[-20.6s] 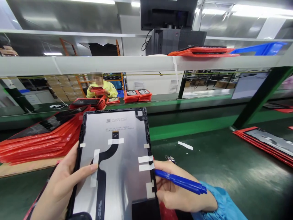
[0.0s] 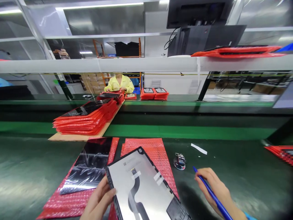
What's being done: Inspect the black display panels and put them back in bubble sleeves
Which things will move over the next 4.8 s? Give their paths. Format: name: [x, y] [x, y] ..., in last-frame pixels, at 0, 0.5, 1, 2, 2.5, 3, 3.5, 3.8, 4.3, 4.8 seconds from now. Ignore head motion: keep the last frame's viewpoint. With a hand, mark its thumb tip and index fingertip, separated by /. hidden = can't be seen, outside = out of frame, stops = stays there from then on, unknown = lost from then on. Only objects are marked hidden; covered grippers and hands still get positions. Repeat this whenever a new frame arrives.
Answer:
black display panel with silver back: [144, 193] [126, 187] [145, 153] [153, 150] [159, 150] [162, 144] [149, 148] [144, 139] [151, 147] [160, 145]
blue pen: [214, 197] [172, 172] [196, 167] [200, 146] [214, 150] [219, 160] [201, 162] [200, 153] [200, 154] [207, 163]
left hand: [118, 183]/[114, 174] [102, 162]/[100, 154] [119, 127]/[116, 124] [136, 135]/[125, 118] [150, 178]/[133, 126] [155, 160]/[125, 124] [129, 132]/[121, 125] [134, 145]/[138, 135] [157, 166]/[166, 161] unknown
right hand: [198, 178]/[193, 173] [159, 165]/[155, 166] [169, 148]/[164, 146] [172, 138]/[174, 132] [180, 138]/[181, 130] [185, 141]/[185, 133] [169, 149]/[167, 139] [186, 146]/[175, 125] [182, 150]/[176, 132] [187, 157]/[185, 137]

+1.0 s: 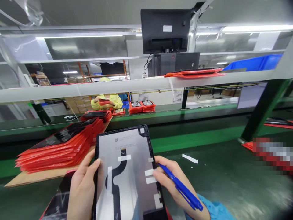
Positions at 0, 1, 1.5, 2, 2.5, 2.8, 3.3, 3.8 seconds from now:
black display panel with silver back: [129, 182] [137, 176] [144, 174] [145, 167] [133, 174] [127, 166] [134, 173] [144, 168]
blue pen: [181, 187] [182, 162] [194, 164] [198, 176] [184, 181] [180, 171] [182, 172] [188, 182]
left hand: [99, 155]/[96, 151] [117, 162]/[106, 142] [136, 215]/[115, 151] [138, 191]/[106, 150] [109, 160]/[103, 151] [115, 175]/[119, 163] [142, 197]/[151, 188] unknown
right hand: [153, 170]/[149, 168] [156, 157]/[158, 149] [163, 156]/[165, 145] [166, 160]/[168, 150] [153, 172]/[151, 159] [166, 166]/[157, 143] [164, 170]/[159, 150] [171, 177]/[167, 154]

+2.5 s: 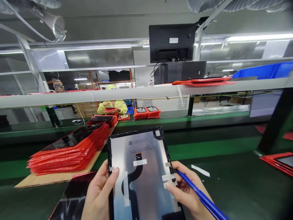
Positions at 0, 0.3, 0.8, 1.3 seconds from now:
black display panel with silver back: [144, 183] [138, 173] [146, 182] [155, 177]
blue pen: [201, 196] [197, 184] [198, 185] [206, 196]
left hand: [121, 166]/[113, 156] [127, 182]/[131, 169] [155, 209]/[164, 200] unknown
right hand: [166, 182]/[163, 168] [182, 177]/[168, 151] [179, 181]/[171, 158] [186, 190]/[180, 164]

